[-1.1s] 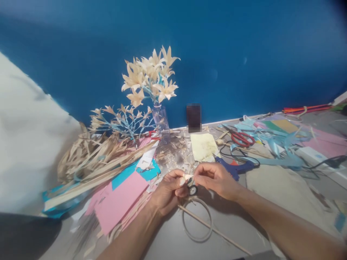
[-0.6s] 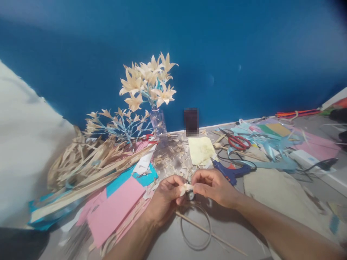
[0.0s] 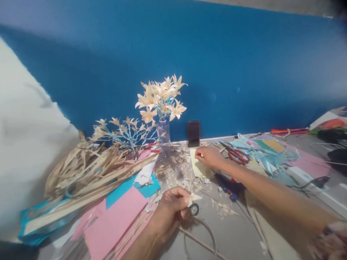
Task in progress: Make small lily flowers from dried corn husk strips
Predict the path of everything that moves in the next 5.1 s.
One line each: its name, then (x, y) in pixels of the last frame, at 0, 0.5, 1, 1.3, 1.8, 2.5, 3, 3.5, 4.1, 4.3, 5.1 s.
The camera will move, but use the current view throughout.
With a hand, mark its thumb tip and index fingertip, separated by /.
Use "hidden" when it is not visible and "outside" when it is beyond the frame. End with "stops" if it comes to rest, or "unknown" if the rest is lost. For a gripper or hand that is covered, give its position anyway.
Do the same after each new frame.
small partly made corn husk flower: (194, 198) (191, 196) (187, 192) (187, 190) (191, 192) (196, 200) (199, 204) (198, 203) (200, 206) (202, 213) (202, 213)
single corn husk petal: hidden hidden (198, 155) (195, 185) (197, 183) (195, 185) (197, 185) (196, 192) (201, 190) (199, 193) (202, 203)
left hand: (191, 198)/(188, 201) (187, 194)/(185, 197) (184, 191)/(182, 193) (185, 191)/(182, 193) (188, 193)/(185, 194) (194, 199)/(190, 201) (197, 205)/(189, 192) (197, 204)/(193, 199) (198, 207)/(193, 202) (201, 212)/(195, 206) (201, 210)/(197, 208)
right hand: (197, 156)/(197, 158) (189, 154)/(189, 155) (194, 154)/(197, 160) (198, 187)/(201, 189) (203, 184)/(200, 186) (195, 189)/(197, 191) (199, 186)/(201, 190) (196, 193)/(199, 196) (200, 195)/(202, 192) (202, 197)/(201, 195) (200, 208)/(201, 207)

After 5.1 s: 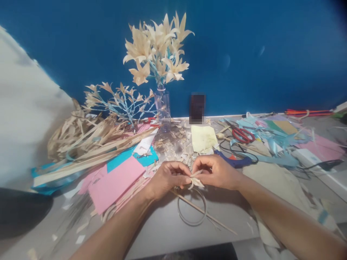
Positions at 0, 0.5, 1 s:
small partly made corn husk flower: (195, 183) (189, 173) (191, 175)
single corn husk petal: (196, 174) (191, 165) (192, 165)
left hand: (194, 180)/(190, 178) (189, 172)/(184, 173) (191, 174)/(186, 174)
right hand: (193, 179)/(195, 178) (191, 173)/(191, 170) (192, 168)/(193, 169)

